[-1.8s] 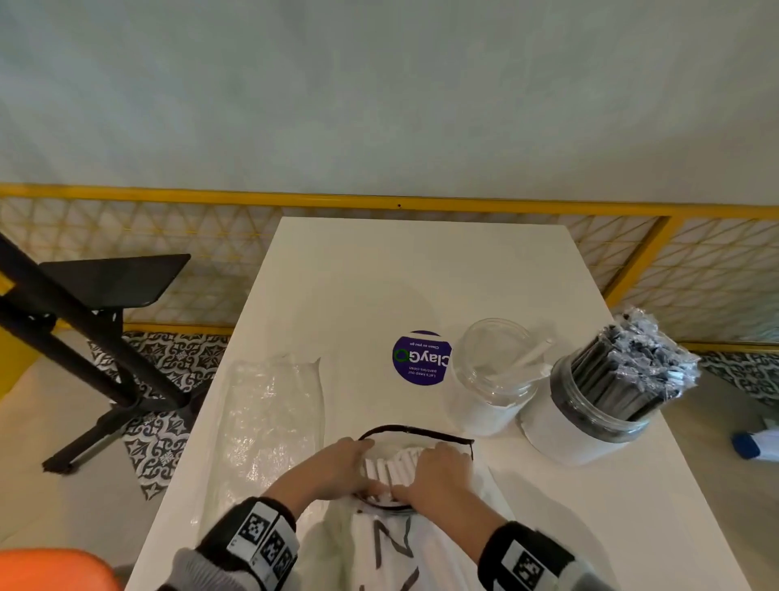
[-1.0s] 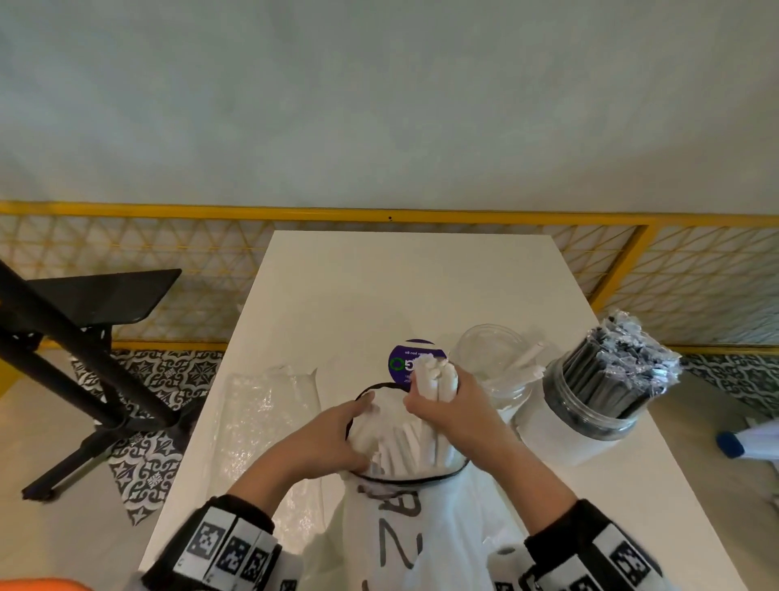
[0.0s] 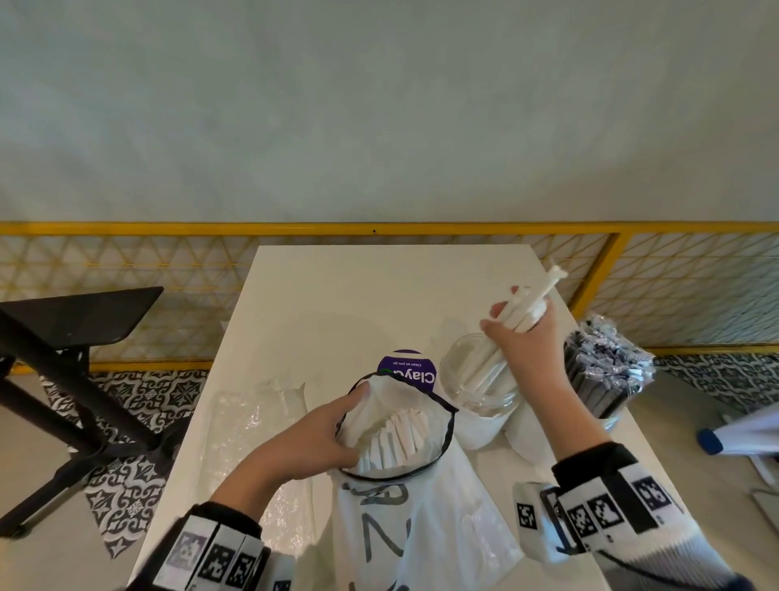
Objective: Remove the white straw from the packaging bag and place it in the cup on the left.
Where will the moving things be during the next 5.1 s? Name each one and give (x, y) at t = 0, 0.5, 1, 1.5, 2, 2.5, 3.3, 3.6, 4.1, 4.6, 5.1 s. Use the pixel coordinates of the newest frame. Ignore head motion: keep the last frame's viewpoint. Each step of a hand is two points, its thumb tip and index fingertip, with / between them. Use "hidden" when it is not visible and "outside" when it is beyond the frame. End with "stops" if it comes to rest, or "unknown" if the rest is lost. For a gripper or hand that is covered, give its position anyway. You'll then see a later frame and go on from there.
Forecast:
frosted Dazy zip bag: (411, 506) (396, 513) (392, 526) (399, 511) (403, 503) (403, 503) (401, 503) (400, 503) (401, 501) (398, 505) (400, 499)
bunch of white wrapped straws: (511, 331) (495, 372) (495, 372) (495, 372) (495, 372) hidden hidden hidden hidden hidden hidden
bunch of white wrapped straws: hidden hidden hidden (412, 406) (538, 297) (541, 326) (505, 332) (489, 350) hidden hidden hidden
left hand: (351, 456)/(372, 384) (352, 463)/(376, 385) (365, 476)/(393, 394) (352, 454)/(370, 377) (353, 456)/(372, 379) (347, 454)/(368, 380) (350, 456)/(372, 384) (345, 459)/(368, 386) (350, 458)/(371, 387) (345, 460)/(368, 389) (349, 454)/(370, 386)
right hand: (487, 317)/(515, 287) (372, 432)/(388, 428) (375, 470)/(386, 463) (387, 413)/(394, 399) (540, 260)/(558, 241) (537, 295)/(555, 273) (496, 325)/(492, 298) (490, 342)/(526, 274) (457, 336)/(506, 270) (460, 317)/(499, 259) (462, 347)/(524, 302)

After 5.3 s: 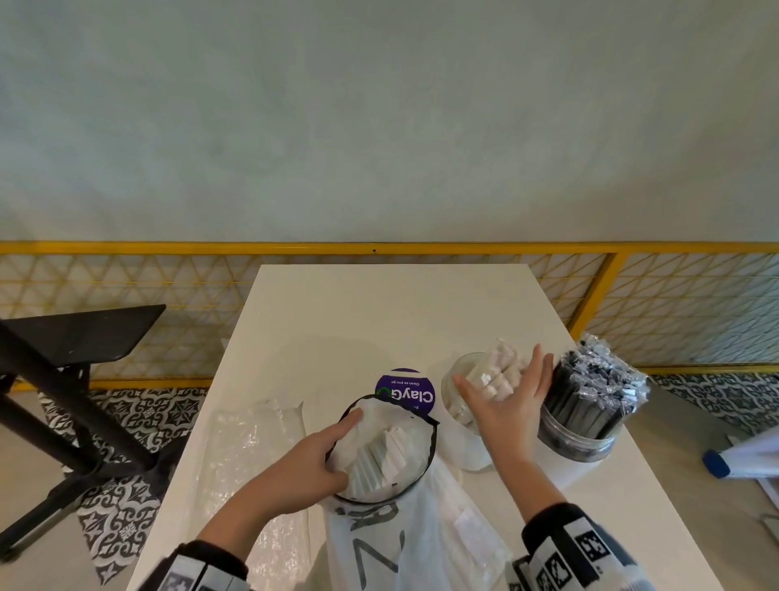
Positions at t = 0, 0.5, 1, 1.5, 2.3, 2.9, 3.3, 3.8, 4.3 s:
frosted Dazy zip bag: (396, 520) (392, 519) (390, 524) (388, 536) (386, 544) (395, 530) (395, 529) (398, 530) (393, 537)
bunch of white wrapped straws: hidden hidden hidden hidden (388, 458) (481, 358) (503, 366) hidden hidden
left hand: (344, 475)/(367, 406) (339, 475)/(362, 407) (337, 483)/(364, 410) (345, 484)/(367, 407) (362, 490)/(380, 418) (348, 485)/(367, 415) (348, 486)/(368, 413) (353, 483)/(375, 411) (363, 491)/(384, 417)
right hand: (455, 380)/(535, 347) (469, 351)/(475, 333) (461, 342)/(465, 326) (361, 480)/(374, 467) (367, 494)/(380, 478) (476, 322)/(475, 308) (493, 337)/(491, 320) (448, 360)/(454, 333) (379, 483)/(396, 468)

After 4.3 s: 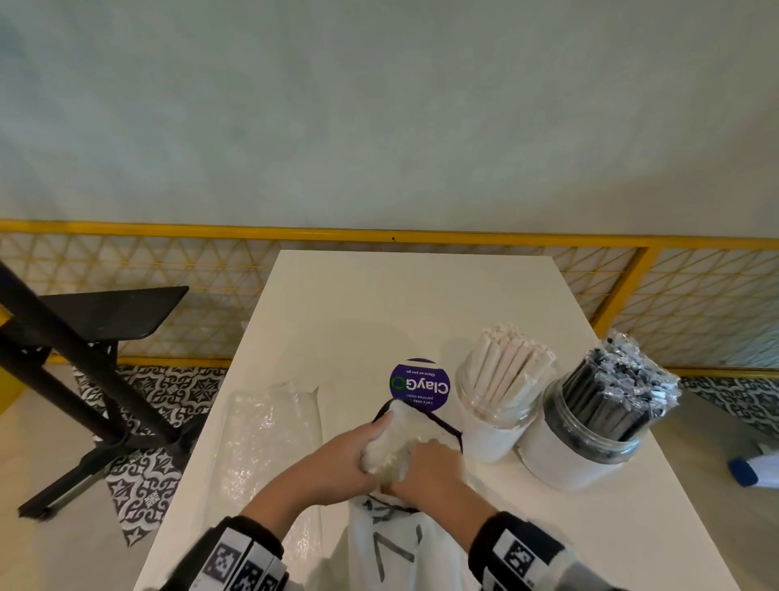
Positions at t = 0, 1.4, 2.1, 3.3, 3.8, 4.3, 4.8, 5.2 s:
frosted Dazy zip bag: (404, 526) (406, 523) (408, 520) (391, 543) (388, 541) (403, 534) stops
bunch of white wrapped straws: hidden (448, 402) (519, 358) hidden hidden hidden hidden hidden
bunch of white wrapped straws: hidden hidden hidden (406, 454) (396, 467) (465, 380) (517, 335) (505, 360)
left hand: (375, 479)/(398, 407) (369, 475)/(389, 409) (369, 475)/(385, 410) (369, 491)/(387, 417) (353, 487)/(369, 419) (360, 486)/(375, 418) stops
right hand: (391, 471)/(409, 457) (448, 356)/(446, 354) (504, 335)/(512, 315) (391, 492)/(402, 474) (377, 484)/(390, 475) (461, 330)/(460, 342) (512, 296)/(511, 290) (496, 311)/(553, 267)

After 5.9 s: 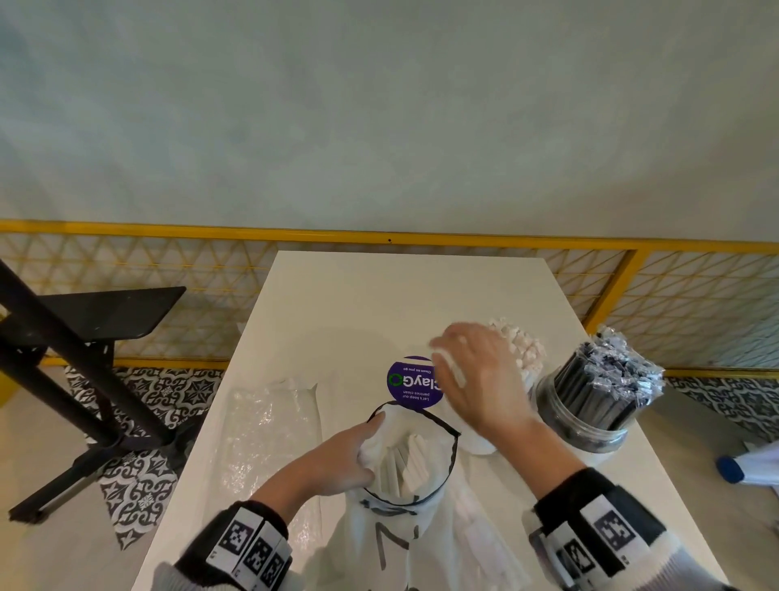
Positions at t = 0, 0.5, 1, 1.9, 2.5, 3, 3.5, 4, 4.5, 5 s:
frosted Dazy zip bag: (408, 524) (392, 523) (391, 521) (410, 519) (414, 513) (414, 515) (414, 515) (400, 528) stops
bunch of white wrapped straws: hidden hidden hidden (465, 356) (506, 339) hidden hidden hidden hidden hidden
right hand: (435, 352)/(432, 347) (400, 474)/(438, 456) (402, 466)/(414, 447) (464, 306)/(468, 309) (491, 311)/(507, 297) (491, 316)/(494, 289) (441, 352)/(448, 329) (401, 487)/(408, 472) (415, 458)/(427, 438) (432, 459)/(437, 433)

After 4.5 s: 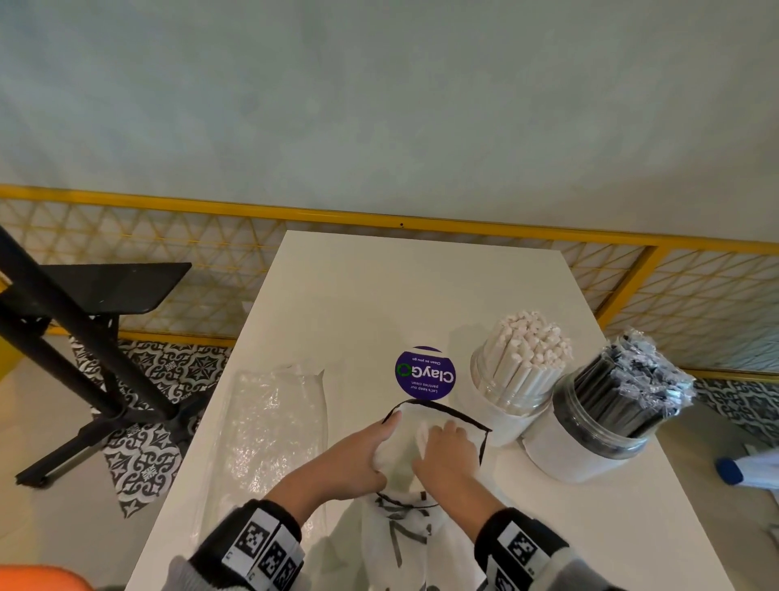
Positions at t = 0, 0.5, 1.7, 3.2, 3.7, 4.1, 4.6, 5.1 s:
frosted Dazy zip bag: (411, 526) (411, 527) (425, 517) (477, 465) (477, 465) (477, 465) (407, 502) (422, 496)
bunch of white wrapped straws: hidden hidden (451, 389) (583, 299) (521, 348) hidden hidden hidden
left hand: (381, 476)/(400, 406) (381, 479)/(401, 409) (381, 476)/(398, 409) (529, 396)/(520, 328) (520, 394)/(510, 332) (520, 356)/(525, 319) (412, 442)/(398, 407) (406, 396)/(405, 394)
right hand: (423, 451)/(435, 432) (439, 452)/(444, 426) (419, 392)/(439, 348) (585, 256)/(610, 242) (505, 331)/(512, 314) (476, 356)/(506, 320) (407, 463)/(397, 454) (428, 451)/(449, 437)

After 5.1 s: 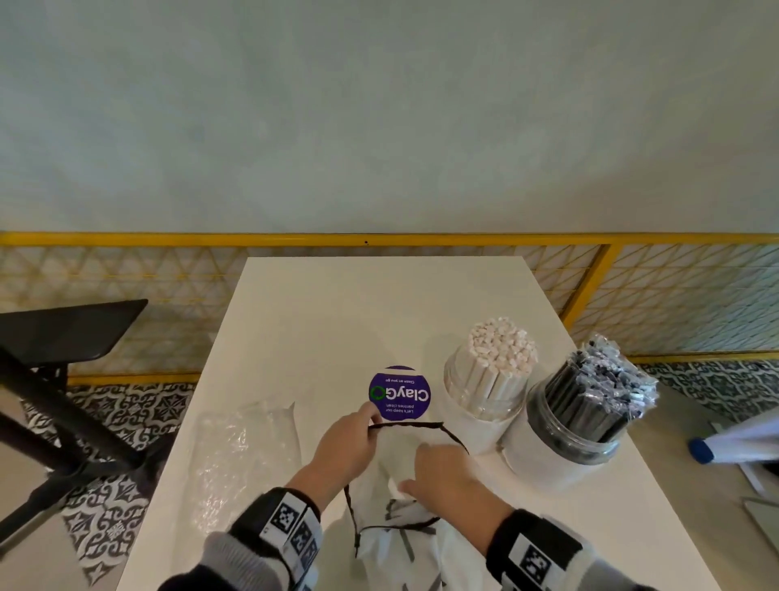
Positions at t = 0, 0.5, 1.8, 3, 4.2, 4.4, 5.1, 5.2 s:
frosted Dazy zip bag: (402, 530) (401, 526) (395, 535) (425, 489) (382, 519) (368, 525) (373, 566) (376, 565)
bunch of white wrapped straws: hidden hidden (394, 447) (503, 344) hidden hidden hidden hidden
left hand: (379, 423)/(378, 421) (384, 426)/(384, 420) (334, 448)/(347, 433) (508, 411)/(490, 340) (396, 396)/(380, 363) (350, 485)/(325, 504) (298, 494)/(272, 516) (293, 495)/(279, 524)
right hand: (406, 478)/(427, 460) (431, 454)/(424, 440) (388, 463)/(378, 462) (489, 343)/(489, 329) (449, 385)/(448, 353) (405, 559)/(428, 469) (455, 569)/(493, 531) (463, 577)/(482, 557)

